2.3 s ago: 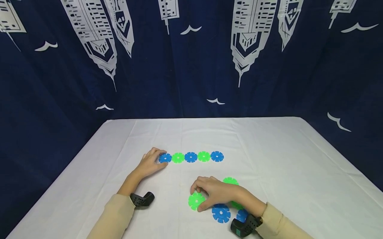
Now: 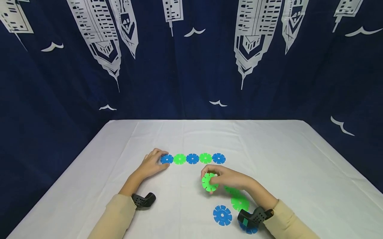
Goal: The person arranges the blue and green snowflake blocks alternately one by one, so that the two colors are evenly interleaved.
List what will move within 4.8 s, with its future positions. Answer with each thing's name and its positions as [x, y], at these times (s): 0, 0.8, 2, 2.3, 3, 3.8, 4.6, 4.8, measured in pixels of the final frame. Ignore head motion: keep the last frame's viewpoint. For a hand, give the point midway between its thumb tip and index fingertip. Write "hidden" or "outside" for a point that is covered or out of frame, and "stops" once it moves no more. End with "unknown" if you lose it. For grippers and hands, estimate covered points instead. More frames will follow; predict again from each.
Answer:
green snowflake block: [210, 182] [234, 150] [236, 158] [235, 158] [232, 158] stops
right hand: [210, 181] [236, 146] [241, 153] [241, 156] [237, 156] [237, 157] [233, 163] [226, 175]

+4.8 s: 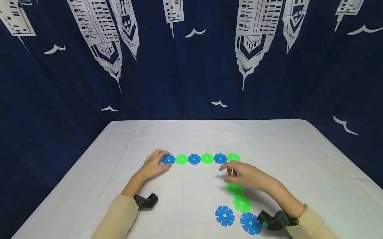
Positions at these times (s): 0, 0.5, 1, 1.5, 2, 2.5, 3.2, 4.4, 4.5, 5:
blue snowflake block: [225, 216] [225, 216] [225, 215] [222, 214] [215, 211] [214, 200] [227, 174] [254, 154] [254, 154] [248, 159]
right hand: [227, 176] [227, 208] [227, 215] [227, 215] [217, 209] [223, 202] [232, 176] [261, 152] [261, 152] [258, 158]

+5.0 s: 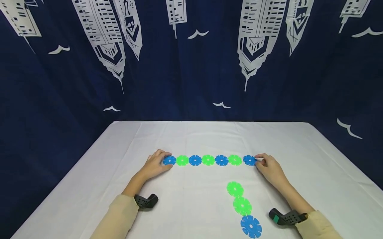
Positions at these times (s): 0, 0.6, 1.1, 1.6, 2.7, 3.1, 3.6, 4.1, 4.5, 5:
right hand: [260, 160] [256, 163] [256, 162] [255, 163] [241, 179] [239, 189] [245, 211] [234, 190] [236, 193] [237, 186]

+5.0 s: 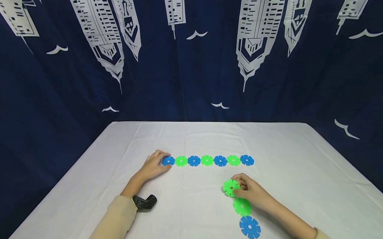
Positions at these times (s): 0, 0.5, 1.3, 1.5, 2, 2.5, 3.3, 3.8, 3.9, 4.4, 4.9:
green snowflake block: [232, 188] [239, 185] [248, 174] [256, 168] [263, 161] [265, 160] [266, 157] [261, 159] stops
right hand: [236, 186] [242, 185] [251, 173] [257, 169] [264, 163] [265, 162] [269, 159] [271, 157] [270, 159] [266, 161] [266, 162]

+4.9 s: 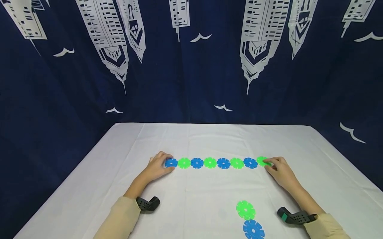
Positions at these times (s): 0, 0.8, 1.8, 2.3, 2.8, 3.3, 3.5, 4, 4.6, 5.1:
blue snowflake block: [254, 230] [254, 230] [254, 230] [253, 230] [253, 230] [254, 228] [254, 229] [253, 191] [274, 158] [280, 162]
right hand: [270, 164] [268, 160] [253, 218] [255, 231] [253, 232] [254, 229] [255, 224] [257, 184] [280, 156] [287, 161]

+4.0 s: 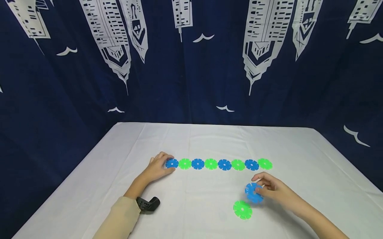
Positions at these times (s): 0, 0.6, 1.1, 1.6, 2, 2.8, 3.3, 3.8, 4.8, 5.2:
blue snowflake block: [254, 193] [276, 160] [282, 164] stops
green snowflake block: [242, 210] [242, 210] [242, 210] [242, 210] [242, 210] [242, 210] [243, 210] [245, 212] [273, 168] [297, 161]
right hand: [258, 186] [282, 158] [289, 164] [285, 167] [286, 167] [252, 185] [245, 212] [247, 211] [278, 167] [303, 160]

